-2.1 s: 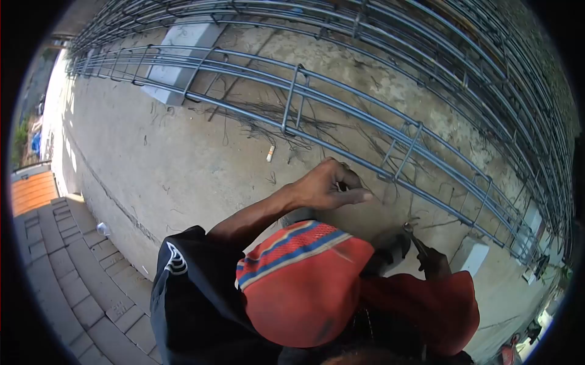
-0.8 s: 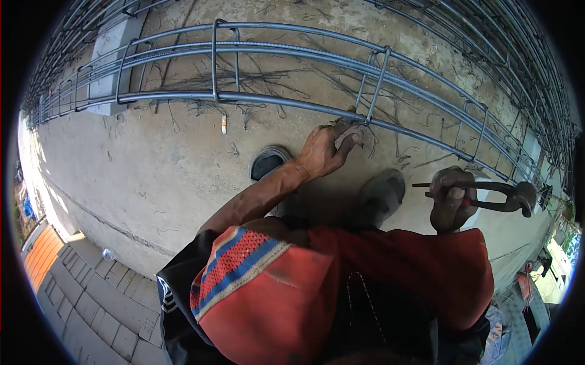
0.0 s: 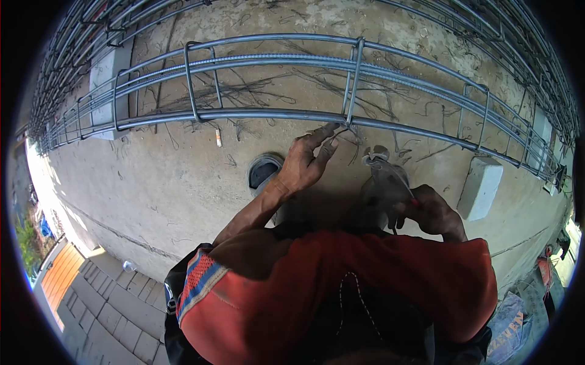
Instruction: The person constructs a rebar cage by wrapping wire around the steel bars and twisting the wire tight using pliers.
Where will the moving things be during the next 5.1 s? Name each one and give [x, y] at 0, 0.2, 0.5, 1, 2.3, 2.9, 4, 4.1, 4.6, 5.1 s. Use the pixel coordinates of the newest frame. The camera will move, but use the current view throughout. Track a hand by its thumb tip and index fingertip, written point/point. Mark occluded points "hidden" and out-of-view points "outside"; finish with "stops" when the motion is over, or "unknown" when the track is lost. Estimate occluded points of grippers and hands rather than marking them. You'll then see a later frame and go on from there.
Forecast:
pincer pliers with one red handle: [391, 181] [385, 178] [330, 197] [308, 206] [346, 188] [349, 186] [366, 168] [368, 167] [372, 180] [376, 172]
left hand: [336, 142]/[334, 125] [328, 148]/[341, 157] [299, 190]/[320, 181] [294, 221]/[297, 206] [339, 157]/[350, 171] [342, 153]/[352, 166] [367, 149]/[370, 172] [366, 143]/[367, 168] [372, 138]/[377, 160] [335, 152]/[335, 121]
right hand: [398, 207]/[384, 196] [397, 209]/[371, 202] [357, 214]/[327, 222] [315, 219]/[294, 207] [343, 228]/[338, 183] [346, 223]/[337, 180] [358, 160]/[345, 170] [366, 170]/[351, 180] [370, 213]/[393, 194] [367, 195]/[377, 196]

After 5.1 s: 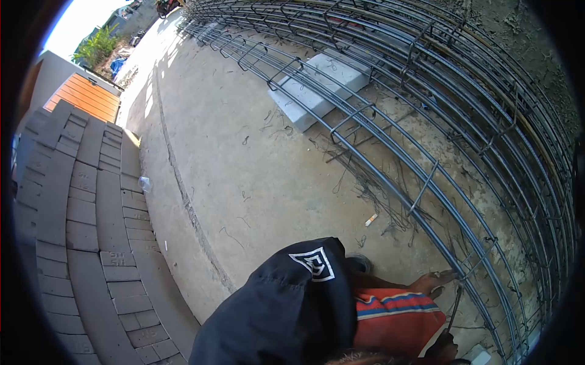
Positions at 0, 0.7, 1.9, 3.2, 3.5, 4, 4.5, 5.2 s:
left hand: [440, 289]/[456, 272] [443, 285]/[454, 277] [470, 247]/[475, 261] stops
right hand: [444, 321]/[438, 328] [424, 332]/[427, 325] [432, 335]/[457, 326] [450, 326]/[438, 331] [447, 330]/[425, 333] [441, 332]/[459, 323] [426, 332]/[429, 330] [433, 329]/[427, 329]

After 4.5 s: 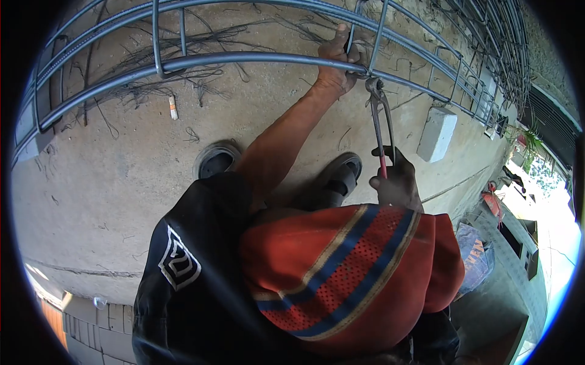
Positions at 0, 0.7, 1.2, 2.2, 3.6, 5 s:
pincer pliers with one red handle: [382, 126] [379, 126] [387, 117] [383, 137] [390, 128] [371, 132]
left hand: [339, 23]/[366, 37] [341, 21]/[367, 37] [340, 22]/[366, 37] [381, 135]/[384, 126] [403, 106]/[401, 119] [394, 126]/[381, 111]
right hand: [372, 172]/[372, 159] [379, 167]/[370, 162] [385, 152]/[389, 146] [421, 169]/[399, 148] [396, 169]/[424, 138] [356, 171]/[346, 158]

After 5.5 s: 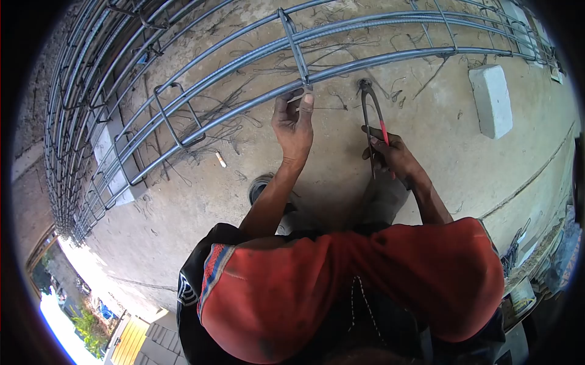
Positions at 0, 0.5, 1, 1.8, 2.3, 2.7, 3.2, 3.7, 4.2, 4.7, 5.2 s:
pincer pliers with one red handle: [374, 120] [357, 121] [361, 108] [367, 103] [381, 121] [370, 115] [406, 139] [406, 103] [398, 119] [390, 111] [343, 50]
left hand: [311, 101]/[297, 87] [315, 110]/[300, 85] [310, 89]/[305, 76] [311, 93]/[303, 80] [312, 93]/[299, 84] [312, 92]/[304, 79] [313, 93]/[302, 86] [313, 92]/[307, 78] [315, 91]/[301, 83] stops
right hand: [373, 138]/[365, 131] [370, 146]/[366, 153] [378, 127]/[381, 114] [370, 131]/[387, 106] [389, 147]/[393, 142] [369, 127]/[386, 113] [413, 145]/[400, 124] [396, 111]/[392, 127] [385, 140]/[387, 148] [373, 142]/[368, 131] [323, 46]/[328, 23]

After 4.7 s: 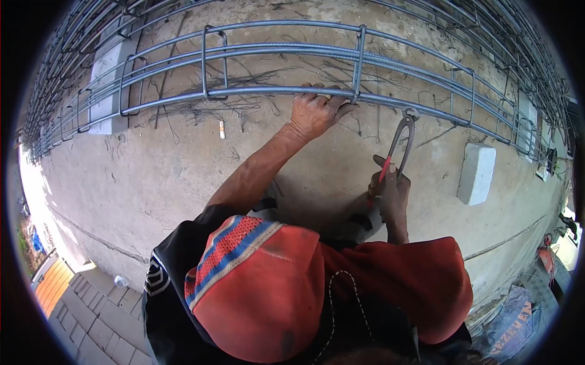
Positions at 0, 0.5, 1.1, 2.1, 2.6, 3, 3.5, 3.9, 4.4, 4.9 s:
pincer pliers with one red handle: [399, 151] [390, 85] [395, 81] [373, 187] [369, 175] stops
long folded tie wire: [439, 135] [439, 135] [439, 135] [439, 135] [436, 144] [388, 167] [340, 138] [351, 135] [353, 122] [356, 112]
left hand: [350, 109]/[342, 98] [350, 107]/[345, 98] [346, 106]/[344, 97] [349, 105]/[342, 99] [347, 110]/[338, 97] [346, 106]/[341, 94] [316, 127]/[318, 115] [299, 124]/[294, 114] [338, 104]/[332, 77] [342, 107]/[341, 113]
right hand: [383, 170]/[378, 160] [393, 78]/[396, 61] [408, 90]/[399, 63] [388, 200]/[389, 178] [439, 139]/[441, 143] [399, 193]/[400, 189] [372, 168]/[364, 155] [382, 162]/[379, 149] [370, 127]/[367, 120] [370, 123]/[371, 118]

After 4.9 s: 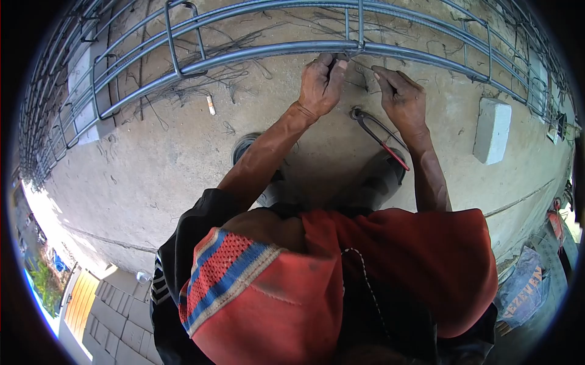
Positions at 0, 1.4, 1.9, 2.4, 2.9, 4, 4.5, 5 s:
long folded tie wire: [360, 65] [365, 57] [361, 59] [363, 79] [358, 65] [360, 65] [358, 73] [356, 67]
right hand: [379, 77]/[379, 71] [390, 63]/[385, 58] [353, 68]/[346, 69] [360, 86]/[358, 83] [369, 53]/[369, 53] [371, 81]/[370, 67] [371, 91]/[371, 87] [364, 45]/[364, 39]

